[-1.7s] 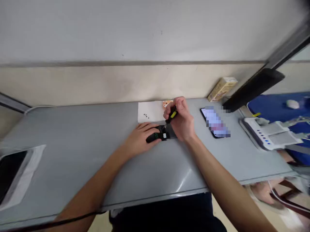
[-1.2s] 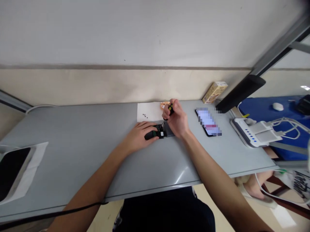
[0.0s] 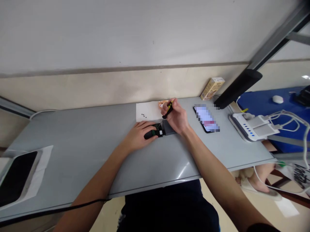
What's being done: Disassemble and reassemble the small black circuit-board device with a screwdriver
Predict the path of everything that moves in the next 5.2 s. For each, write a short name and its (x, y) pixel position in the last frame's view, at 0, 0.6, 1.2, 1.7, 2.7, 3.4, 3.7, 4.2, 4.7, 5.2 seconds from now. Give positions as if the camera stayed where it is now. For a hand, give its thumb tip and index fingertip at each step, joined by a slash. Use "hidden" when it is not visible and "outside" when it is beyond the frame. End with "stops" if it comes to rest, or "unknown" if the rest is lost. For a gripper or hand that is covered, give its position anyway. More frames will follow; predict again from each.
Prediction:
right hand: (174, 98)/(170, 105) (173, 98)/(170, 105) (173, 97)/(169, 105) (176, 96)/(167, 103) (169, 100)/(167, 108) (166, 103)/(164, 110) stops

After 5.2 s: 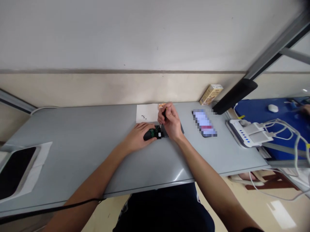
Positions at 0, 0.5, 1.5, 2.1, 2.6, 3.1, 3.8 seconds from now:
black and yellow screwdriver: (164, 116) (164, 115) (164, 115) (165, 114) (159, 119) (169, 114) (187, 112)
left hand: (155, 137)/(156, 129) (155, 138)/(156, 128) (155, 138)/(156, 129) (154, 137)/(156, 128) (139, 127)/(145, 123) (150, 132)/(150, 134) (156, 115)/(157, 116)
right hand: (167, 106)/(166, 113) (168, 106)/(165, 112) (168, 106)/(166, 113) (170, 105)/(167, 112) (162, 111)/(159, 117) (176, 103)/(172, 110) (197, 104)/(193, 107)

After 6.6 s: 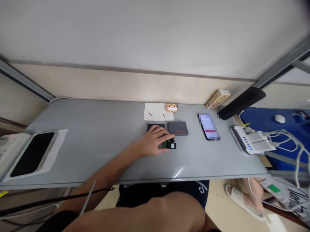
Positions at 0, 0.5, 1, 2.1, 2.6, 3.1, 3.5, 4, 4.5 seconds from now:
green circuit board: (169, 144) (167, 143) (169, 151) (165, 146) (165, 146) (164, 143) stops
left hand: (169, 149)/(174, 137) (168, 148)/(174, 136) (171, 157)/(176, 144) (153, 129)/(154, 128) (168, 151)/(171, 145) (148, 122)/(151, 123) (147, 122)/(150, 123) (138, 115)/(137, 121) (139, 116)/(142, 112)

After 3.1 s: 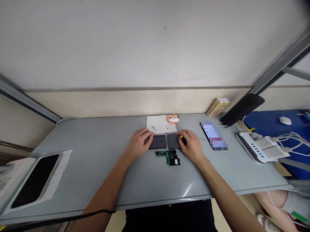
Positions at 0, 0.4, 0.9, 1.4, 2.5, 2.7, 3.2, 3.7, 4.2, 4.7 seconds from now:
black and yellow screwdriver: (185, 139) (185, 139) (185, 139) (185, 139) (180, 160) (174, 143) (172, 141) (175, 137) (184, 125) (179, 126)
green circuit board: (170, 157) (170, 157) (170, 157) (170, 157) (168, 159) (162, 140) (160, 140) (160, 141) (162, 142) (162, 143)
left hand: (153, 136)/(155, 136) (151, 135)/(155, 137) (142, 130)/(142, 136) (143, 130)/(146, 126) (145, 137)/(147, 137) (146, 139)/(147, 139) (147, 140)/(149, 139) (145, 138)/(147, 140) (164, 149)/(166, 137) (164, 149)/(165, 138)
right hand: (180, 138)/(177, 135) (180, 138)/(177, 136) (179, 137)/(177, 136) (180, 137)/(177, 136) (173, 167)/(169, 162) (167, 149)/(162, 142) (163, 146)/(160, 140) (170, 137)/(164, 134) (190, 116)/(184, 123) (182, 120)/(178, 125)

